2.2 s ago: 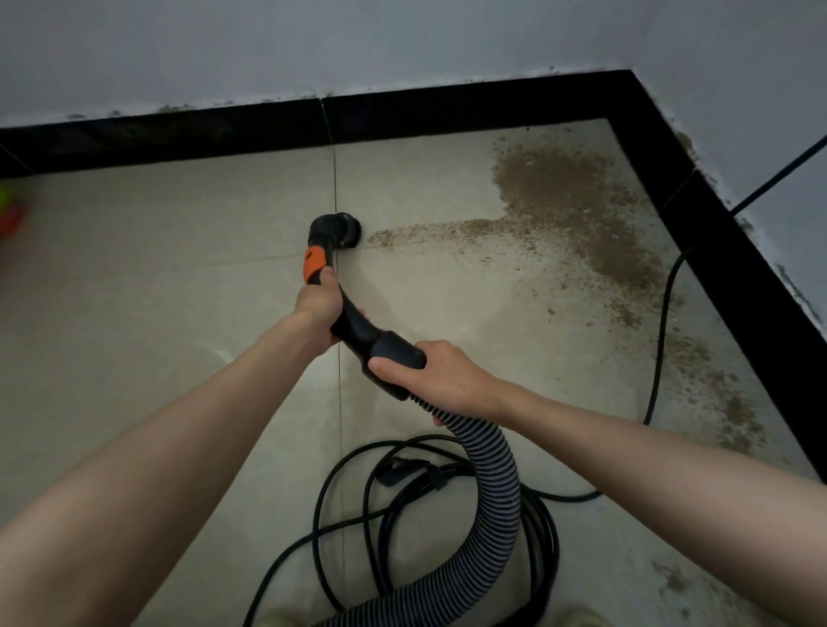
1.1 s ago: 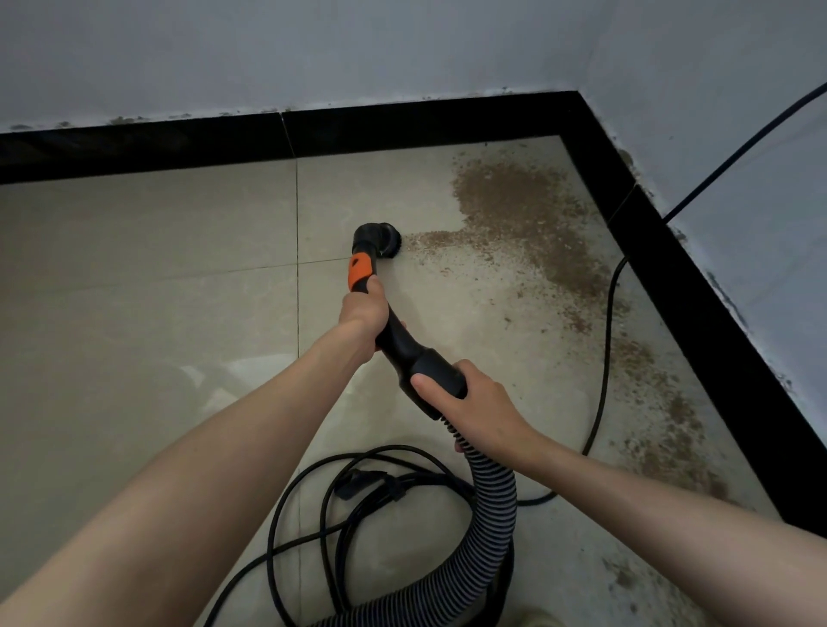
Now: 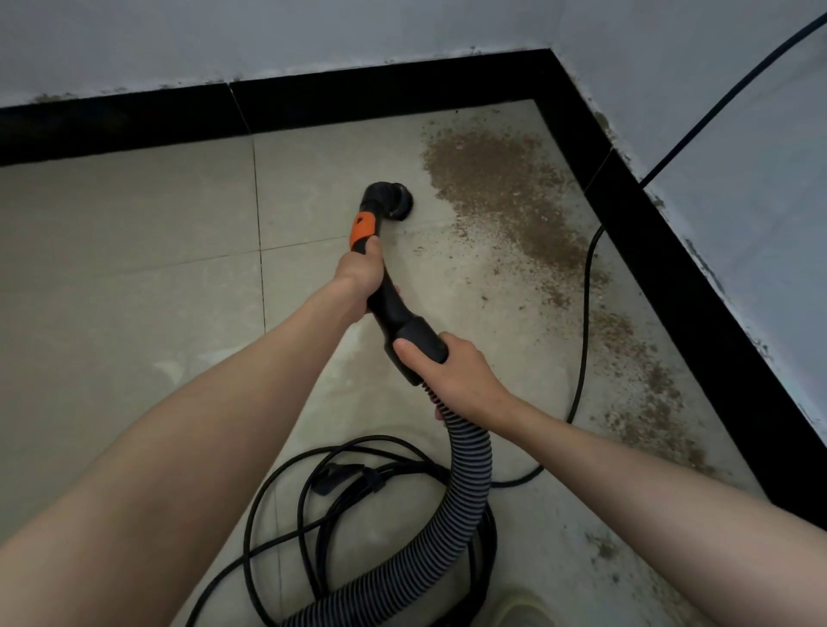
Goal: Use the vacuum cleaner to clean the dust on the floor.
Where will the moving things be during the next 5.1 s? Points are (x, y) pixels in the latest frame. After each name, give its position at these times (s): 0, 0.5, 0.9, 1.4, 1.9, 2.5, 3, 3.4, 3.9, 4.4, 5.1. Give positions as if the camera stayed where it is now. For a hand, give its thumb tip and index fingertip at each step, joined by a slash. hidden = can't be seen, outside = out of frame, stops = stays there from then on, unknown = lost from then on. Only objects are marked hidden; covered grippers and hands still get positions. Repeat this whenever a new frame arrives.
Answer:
black and orange vacuum handle with brush nozzle and ribbed hose: (393, 314) (330, 345) (371, 366) (411, 352) (444, 337) (424, 369) (454, 402) (463, 418) (427, 315) (353, 211) (378, 40)
left hand: (374, 237)/(375, 264) (298, 282)/(307, 305) (348, 300)/(356, 325) (397, 285)/(403, 312) (434, 266)/(432, 297) (407, 298)/(410, 325) (440, 324)/(441, 354) (457, 336)/(457, 369) (409, 223)/(410, 250) (347, 121)/(369, 167) outside
right hand: (394, 339)/(418, 359) (312, 368)/(349, 372) (359, 386)/(387, 397) (402, 362)/(420, 387) (433, 344)/(449, 373) (415, 381)/(436, 408) (442, 415)/(462, 450) (452, 430)/(468, 470) (430, 370)/(455, 371) (348, 247)/(364, 282) (394, 56)/(380, 124)

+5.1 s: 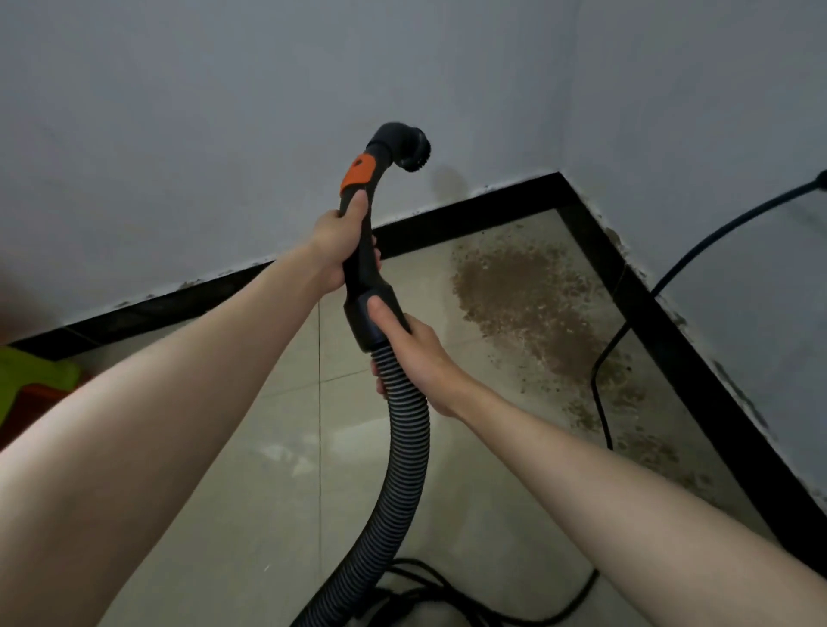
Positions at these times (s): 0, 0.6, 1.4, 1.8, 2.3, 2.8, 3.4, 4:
black and orange vacuum handle with brush nozzle and ribbed hose: (363, 277) (403, 330) (444, 333) (465, 327) (502, 303) (501, 295) (501, 308) (411, 341)
left hand: (365, 196)/(367, 225) (386, 283)/(401, 300) (435, 285)/(446, 299) (459, 275)/(463, 289) (504, 250)/(502, 266) (508, 244)/(506, 262) (513, 255)/(513, 280) (399, 293)/(410, 312)
right hand: (367, 301)/(369, 333) (399, 347)/(423, 354) (443, 343)/(457, 358) (455, 340)/(470, 348) (491, 311)/(500, 319) (492, 305)/(500, 319) (484, 319)/(497, 335) (404, 355)/(429, 365)

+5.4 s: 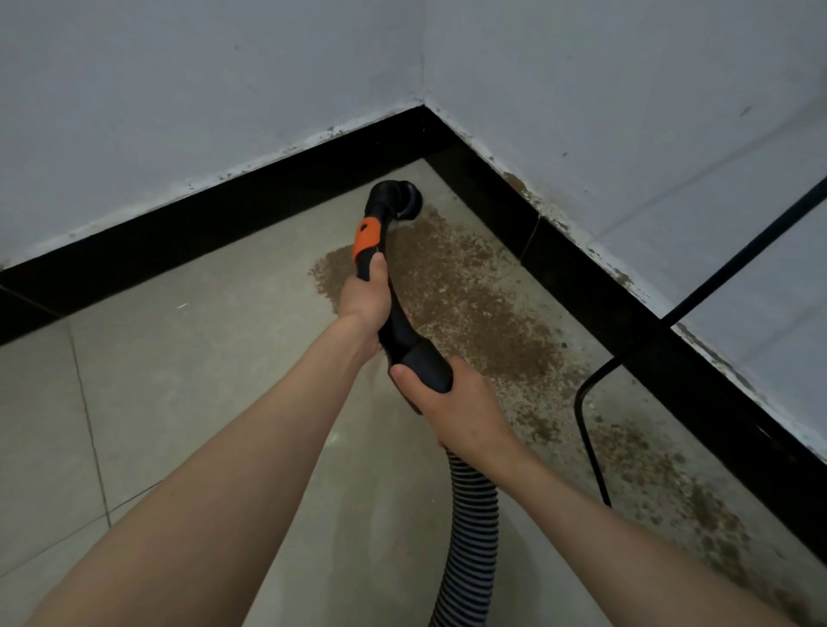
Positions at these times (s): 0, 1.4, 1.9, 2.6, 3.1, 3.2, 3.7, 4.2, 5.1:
black and orange vacuum handle with brush nozzle and ribbed hose: (401, 339) (406, 277) (317, 394) (349, 390) (377, 382) (381, 375) (405, 369) (426, 357) (452, 332)
left hand: (378, 253)/(381, 281) (393, 196)/(383, 223) (253, 312)/(277, 337) (288, 317)/(305, 343) (317, 308)/(329, 334) (324, 306)/(334, 331) (350, 294)/(360, 320) (382, 280)/(383, 303) (428, 251)/(428, 282)
right hand: (391, 367)/(419, 382) (402, 293)/(411, 310) (316, 442)/(366, 427) (359, 433)/(407, 432) (393, 421)/(435, 425) (400, 415)/(439, 420) (424, 407)/(452, 405) (445, 394)/(476, 410) (463, 362)/(487, 377)

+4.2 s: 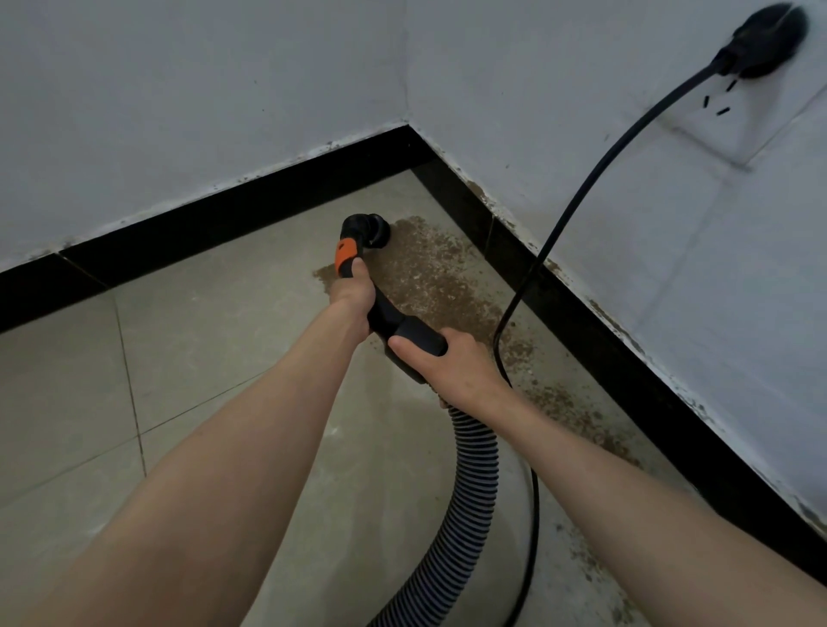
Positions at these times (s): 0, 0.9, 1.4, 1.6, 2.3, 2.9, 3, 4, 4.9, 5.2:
black and orange vacuum handle with brush nozzle and ribbed hose: (386, 318) (410, 302) (421, 304) (419, 306) (351, 330) (306, 381) (309, 376) (338, 359) (375, 349) (380, 345)
left hand: (357, 261)/(361, 282) (396, 240)/(399, 267) (416, 243)/(422, 271) (419, 246)/(424, 275) (335, 265)/(340, 284) (273, 319)/(282, 338) (279, 316)/(289, 335) (309, 300)/(321, 319) (350, 289)/(359, 309) (357, 286)/(363, 306)
right hand: (390, 336)/(418, 354) (407, 317)/(432, 335) (417, 322)/(446, 344) (412, 326)/(441, 353) (352, 363)/(388, 374) (305, 414)/(350, 422) (311, 409)/(354, 418) (343, 388)/(379, 402) (384, 374)/(411, 382) (387, 371)/(417, 382)

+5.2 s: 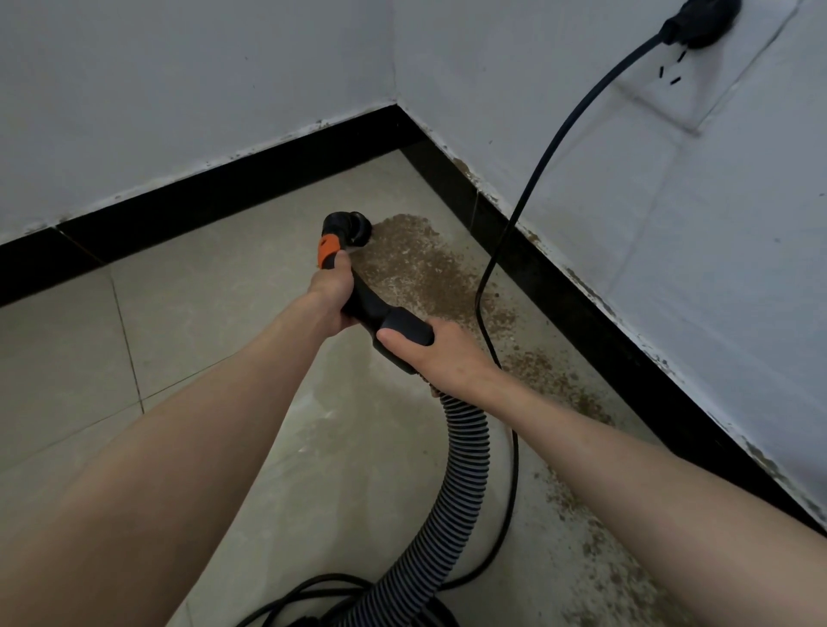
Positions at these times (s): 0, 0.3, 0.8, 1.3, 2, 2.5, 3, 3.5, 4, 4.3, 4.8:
black and orange vacuum handle with brush nozzle and ribbed hose: (370, 309) (377, 307) (398, 298) (414, 302) (432, 305) (388, 314) (296, 389) (320, 379) (335, 373) (350, 368) (380, 360)
left hand: (348, 254)/(354, 276) (356, 251)/(357, 271) (379, 240)/(378, 261) (398, 241)/(395, 262) (423, 242)/(426, 267) (368, 244)/(375, 262) (260, 313)/(272, 335) (284, 310)/(298, 334) (302, 301)/(315, 327) (319, 296)/(331, 321) (350, 286)/(360, 311)
right hand: (376, 327)/(404, 342) (382, 328)/(409, 343) (399, 317)/(424, 336) (417, 324)/(438, 342) (427, 326)/(454, 347) (391, 347)/(424, 356) (294, 430)/(346, 427) (322, 415)/(366, 418) (335, 411)/(377, 414) (352, 406)/(390, 408) (383, 392)/(415, 399)

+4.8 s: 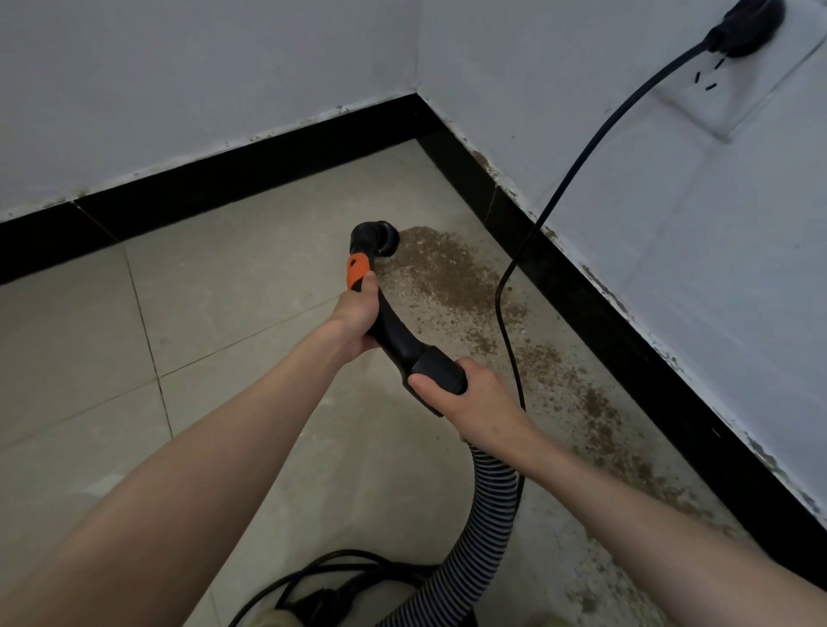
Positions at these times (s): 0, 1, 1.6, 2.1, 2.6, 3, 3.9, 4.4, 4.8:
black and orange vacuum handle with brush nozzle and ribbed hose: (402, 346) (452, 325) (466, 314) (406, 342) (379, 383) (389, 379) (444, 353) (470, 332) (469, 326)
left hand: (372, 274)/(380, 299) (436, 251)/(436, 278) (454, 243)/(452, 270) (371, 266)/(377, 289) (340, 305)/(345, 327) (357, 303)/(368, 330) (427, 275)/(430, 297) (463, 255)/(464, 282) (463, 256)/(464, 283)
right hand: (411, 377)/(437, 386) (461, 351)/(478, 376) (477, 339)/(485, 362) (427, 372)/(444, 386) (400, 414)/(426, 427) (410, 416)/(435, 424) (451, 381)/(471, 407) (478, 359)/(487, 389) (476, 357)/(487, 386)

